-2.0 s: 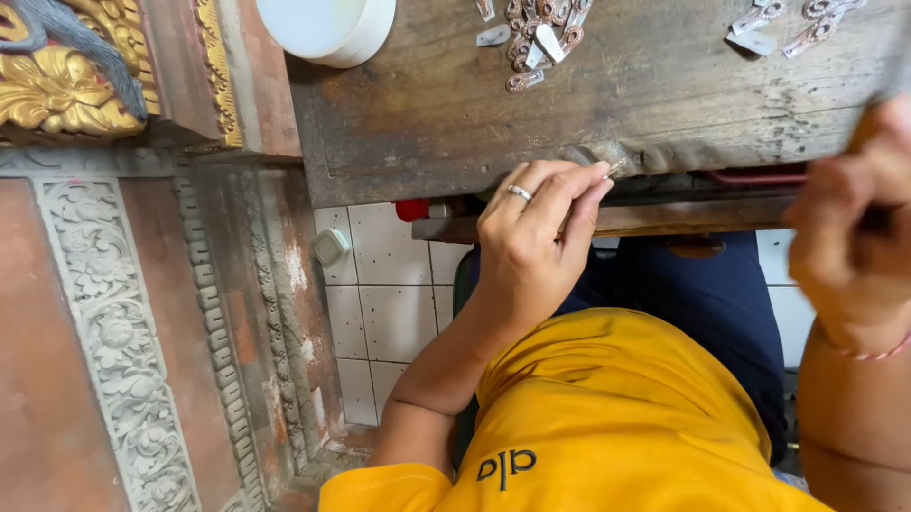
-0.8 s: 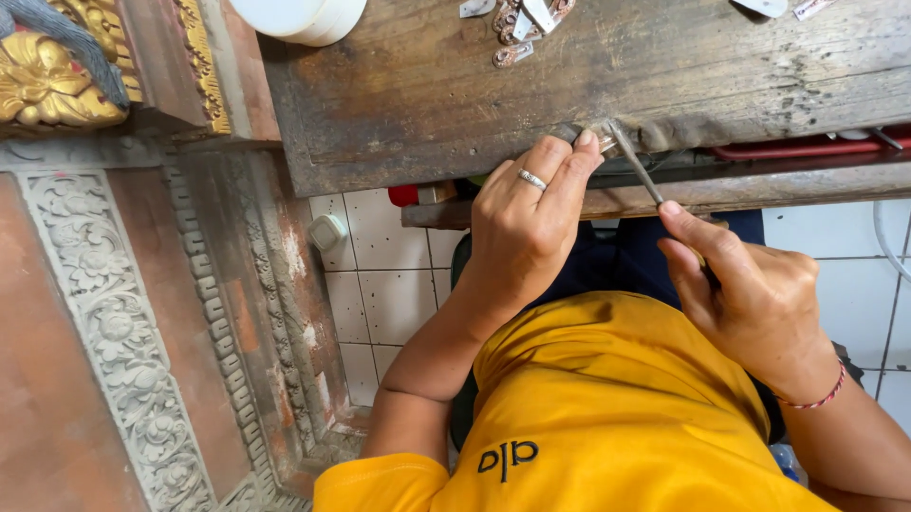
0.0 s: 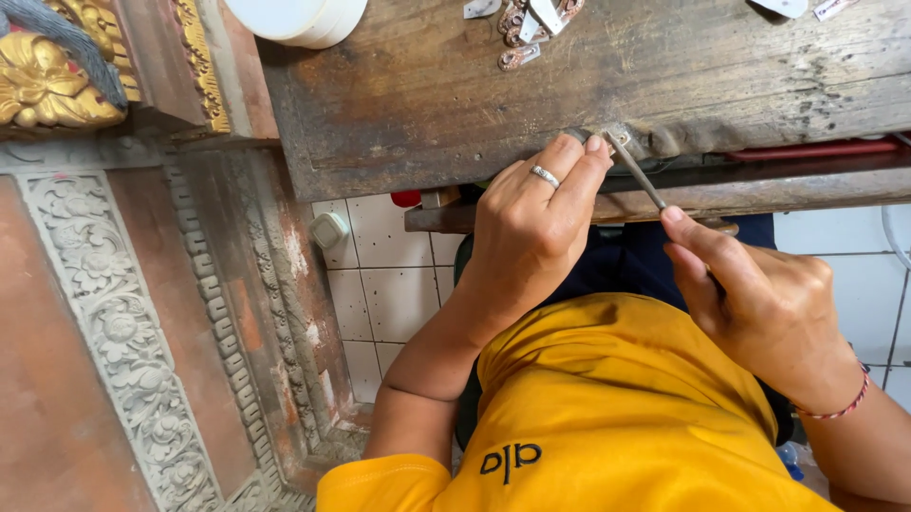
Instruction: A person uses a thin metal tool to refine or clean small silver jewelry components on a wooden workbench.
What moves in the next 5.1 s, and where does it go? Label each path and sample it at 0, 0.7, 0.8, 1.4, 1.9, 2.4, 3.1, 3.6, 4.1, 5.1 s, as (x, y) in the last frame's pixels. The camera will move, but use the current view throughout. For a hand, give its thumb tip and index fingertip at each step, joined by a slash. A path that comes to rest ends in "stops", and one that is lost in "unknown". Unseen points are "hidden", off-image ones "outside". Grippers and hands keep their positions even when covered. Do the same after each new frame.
thin metal file with wooden handle: (669, 213) (680, 220) (669, 231) (652, 199) outside outside outside (750, 192) (704, 167) outside
small silver jewelry piece: (612, 142) (614, 148) (611, 147) (613, 150) (555, 39) hidden hidden (569, 34) stops
small silver jewelry piece: (783, 6) (783, 6) (783, 6) (783, 6) (783, 6) (783, 6) (775, 32) (689, 221) (655, 216) (569, 122)
left hand: (600, 150)/(598, 164) (605, 157)/(604, 175) (604, 152)/(598, 182) (607, 157)/(609, 174) (555, 53)/(560, 32) (737, 23)/outside (730, 54)/(804, 20) (673, 230)/(661, 223) (642, 227)/(650, 215) (567, 134)/(556, 113)
right hand: (684, 247)/(674, 215) (687, 259)/(681, 224) (678, 270)/(672, 234) (658, 236)/(655, 201) outside outside outside (721, 245)/(705, 235) (678, 221)/(659, 226) outside

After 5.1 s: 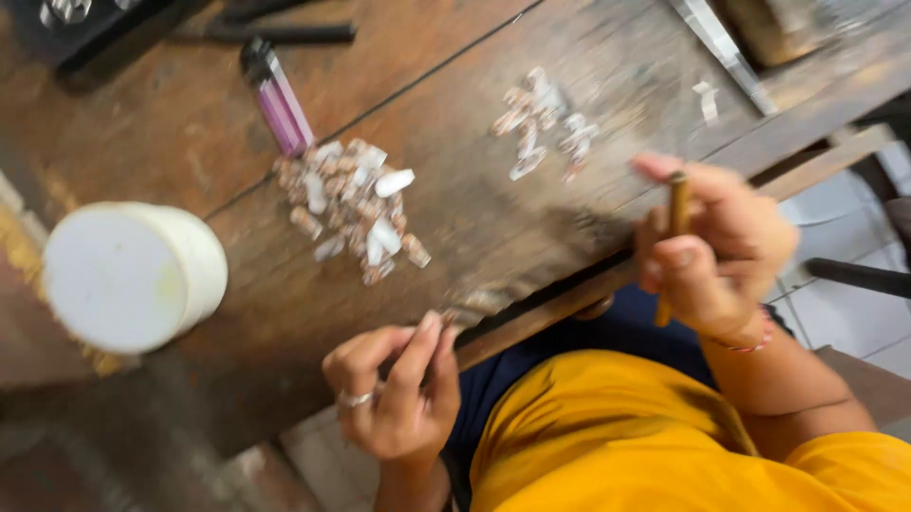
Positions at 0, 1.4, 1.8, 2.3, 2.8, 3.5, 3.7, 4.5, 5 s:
thin metal file with wooden handle: (679, 185) (527, 297) (541, 315) (532, 297) (504, 292) (547, 306) (559, 318) (552, 322) (519, 283)
small silver jewelry piece: (446, 319) (481, 307) (484, 306) (484, 311) stops
left hand: (449, 332)/(432, 321) (480, 320)/(485, 325) (477, 320)/(482, 342) (467, 329)/(478, 358) (474, 333)/(484, 353) (472, 330)/(483, 346) (480, 329)/(488, 350) stops
right hand: (668, 239)/(657, 160) (554, 320)/(533, 304) (570, 336)/(546, 318) (567, 329)/(538, 300) (543, 321)/(508, 299) (579, 340)/(552, 309) (588, 353)/(564, 322) (582, 350)/(556, 321) (549, 316)/(522, 285)

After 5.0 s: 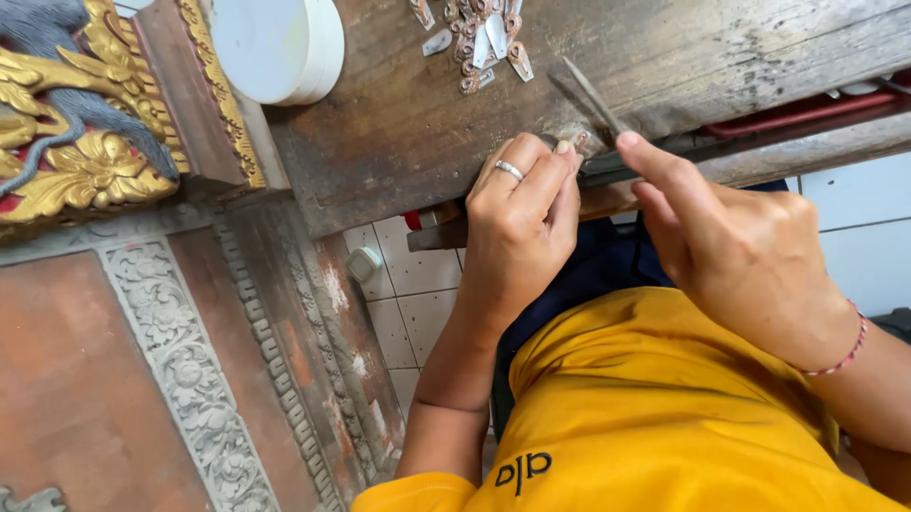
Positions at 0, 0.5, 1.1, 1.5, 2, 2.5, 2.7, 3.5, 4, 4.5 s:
thin metal file with wooden handle: (626, 139) (636, 207) (624, 187) (657, 174) (611, 177) (610, 169) (630, 203) (642, 199) stops
right hand: (648, 189)/(628, 142) (663, 249)/(640, 208) (647, 224)/(624, 188) (676, 221)/(661, 177) (638, 213)/(611, 180) (639, 207)/(615, 173) (656, 232)/(635, 204) (661, 234)/(650, 199) (663, 227)/(641, 202) (664, 236)/(646, 206)

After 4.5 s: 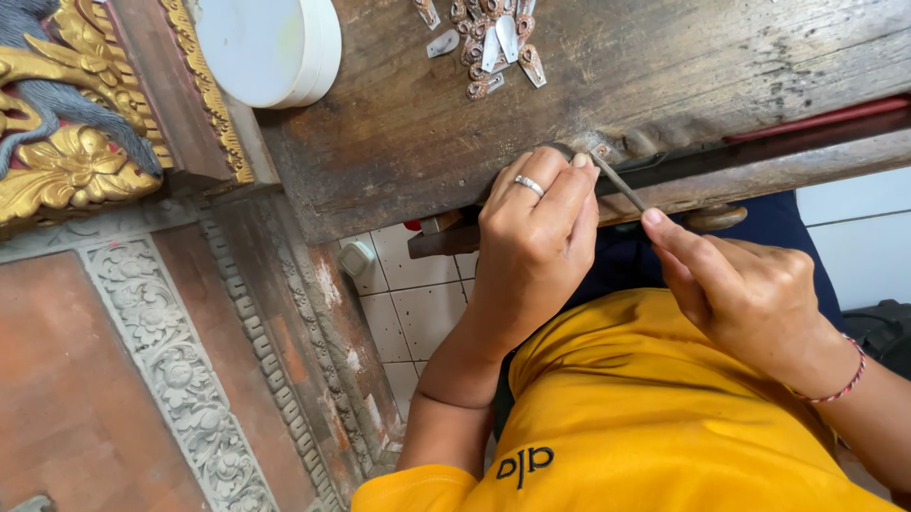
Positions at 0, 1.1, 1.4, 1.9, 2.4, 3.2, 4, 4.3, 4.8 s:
thin metal file with wooden handle: (651, 216) (638, 177) (626, 195) (650, 219) (626, 199) (616, 179) (670, 193) (646, 215) (642, 217)
right hand: (672, 246)/(655, 216) (657, 230)/(642, 183) (647, 235)/(626, 199) (666, 269)/(650, 221) (656, 235)/(630, 201) (648, 217)/(618, 184) (683, 243)/(674, 195) (667, 248)/(652, 214) (663, 254)/(646, 218)

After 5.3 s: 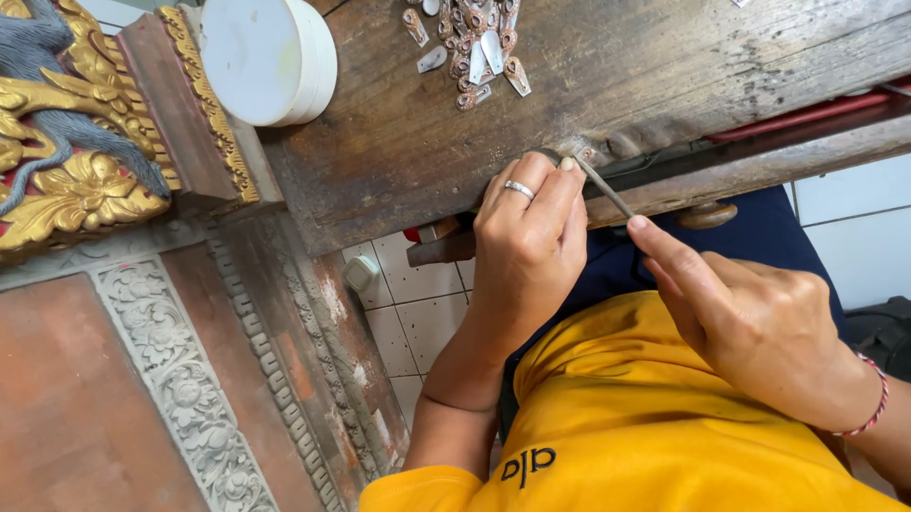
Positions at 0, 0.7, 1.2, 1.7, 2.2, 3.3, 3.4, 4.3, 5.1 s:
thin metal file with wooden handle: (635, 222) outside outside outside outside (652, 164) (639, 173) (651, 185) (633, 198)
small silver jewelry piece: (584, 155) (562, 77) outside hidden hidden hidden hidden hidden hidden
small silver jewelry piece: hidden hidden hidden hidden outside (574, 152) (574, 154) (573, 160) (568, 152)
left hand: (567, 169)/(573, 191) (541, 97)/(548, 91) outside/(515, 4) outside outside (567, 163)/(563, 157) (566, 165)/(564, 155) (559, 169)/(559, 190) (555, 167)/(560, 178)
right hand: (661, 268)/(637, 224) outside outside outside outside (671, 208)/(663, 164) (660, 218)/(648, 177) (671, 223)/(656, 190) (656, 229)/(636, 201)

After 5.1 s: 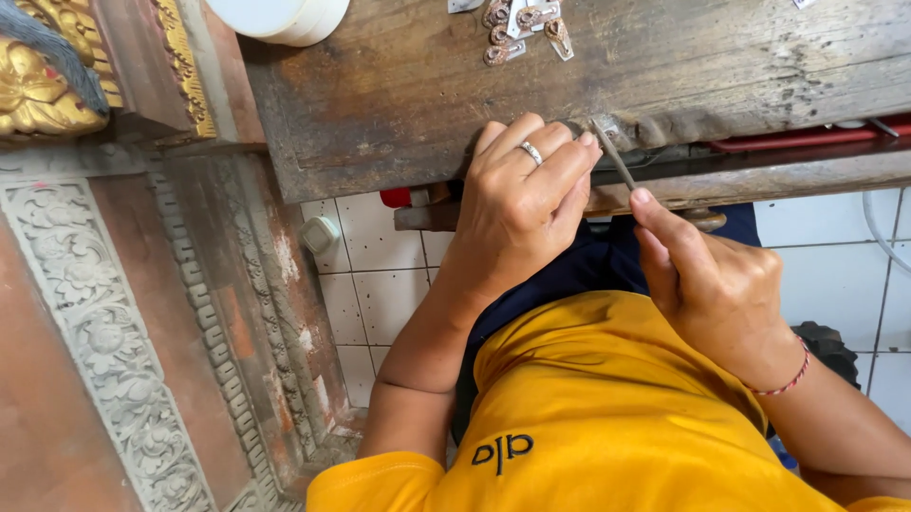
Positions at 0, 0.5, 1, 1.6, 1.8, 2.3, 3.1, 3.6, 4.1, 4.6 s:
thin metal file with wooden handle: (638, 195) (639, 195) (657, 197) (628, 173) (637, 193) (640, 195) (653, 176) (640, 180) (674, 186) (654, 204)
small silver jewelry piece: (599, 134) (603, 134) (605, 142) (606, 140) (606, 137) (609, 139) (610, 147) (612, 149) (616, 151) (610, 140)
left hand: (582, 147)/(584, 160) (573, 149)/(579, 176) (593, 145)/(584, 176) (589, 148)/(587, 170) (593, 145)/(582, 180) (592, 149)/(590, 174) (599, 151)/(594, 181) (600, 154)/(591, 184) (602, 154)/(590, 190) (600, 150)/(583, 179)
right hand: (653, 229)/(642, 198) (654, 230)/(643, 198) (670, 239)/(662, 201) (641, 207)/(632, 176) (652, 223)/(641, 194) (659, 227)/(642, 197) (660, 224)/(659, 179) (650, 216)/(645, 176) (681, 224)/(682, 185) (666, 241)/(660, 209)

